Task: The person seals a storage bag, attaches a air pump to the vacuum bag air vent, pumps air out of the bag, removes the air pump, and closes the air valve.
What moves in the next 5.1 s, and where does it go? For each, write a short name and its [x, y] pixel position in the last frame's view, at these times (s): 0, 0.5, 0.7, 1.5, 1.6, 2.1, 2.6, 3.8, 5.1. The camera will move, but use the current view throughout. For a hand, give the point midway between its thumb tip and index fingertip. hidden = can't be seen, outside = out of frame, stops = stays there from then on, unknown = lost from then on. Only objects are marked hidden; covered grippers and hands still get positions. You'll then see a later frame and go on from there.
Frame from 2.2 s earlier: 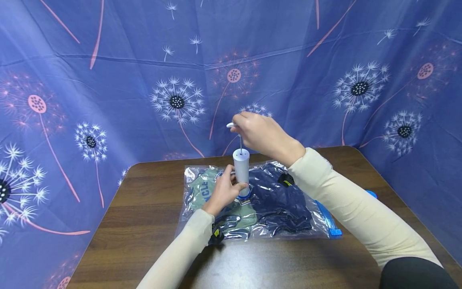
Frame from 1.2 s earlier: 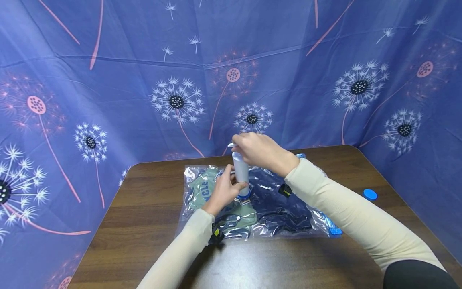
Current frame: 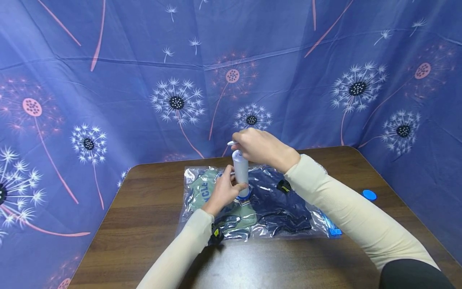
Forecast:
right hand: [240, 148] [237, 116] [236, 107] [239, 144] [239, 146] [238, 149] [238, 151] [238, 132] [240, 148]

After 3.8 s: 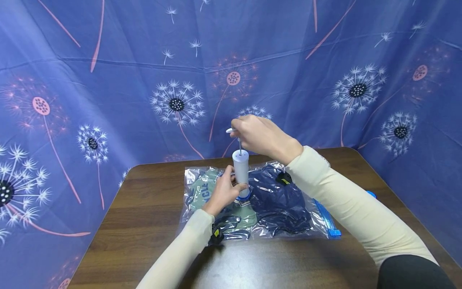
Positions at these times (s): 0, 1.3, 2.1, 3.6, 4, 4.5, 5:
right hand: [240, 134] [241, 150] [239, 152] [241, 143] [240, 123] [239, 125] [239, 152]

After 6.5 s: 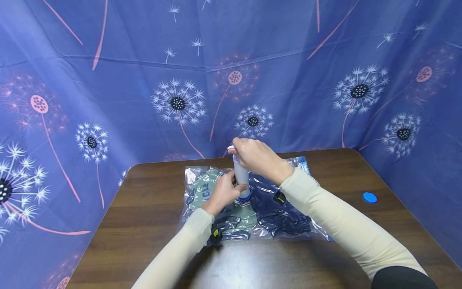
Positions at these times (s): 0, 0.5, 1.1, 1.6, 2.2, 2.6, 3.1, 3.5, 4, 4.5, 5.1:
left hand: [250, 182] [251, 182] [251, 181] [252, 185] [253, 186] [254, 186] [254, 186] [251, 184] [235, 206] [234, 213] [234, 213]
right hand: [238, 153] [240, 152] [242, 152] [242, 152] [245, 140] [246, 120] [244, 143] [243, 153] stops

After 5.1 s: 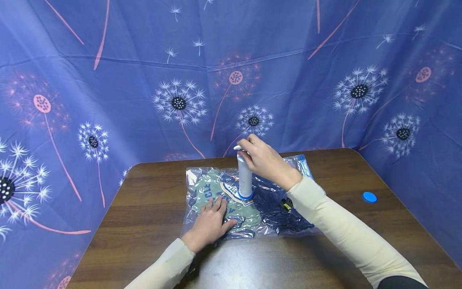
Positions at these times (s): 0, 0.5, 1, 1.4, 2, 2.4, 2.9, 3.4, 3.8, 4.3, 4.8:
left hand: [235, 213] [235, 213] [234, 213] [235, 213] [236, 206] [246, 186] [250, 184] stops
right hand: [242, 149] [249, 152] [247, 164] [247, 166] [247, 167] [247, 168] [247, 165] [250, 162] stops

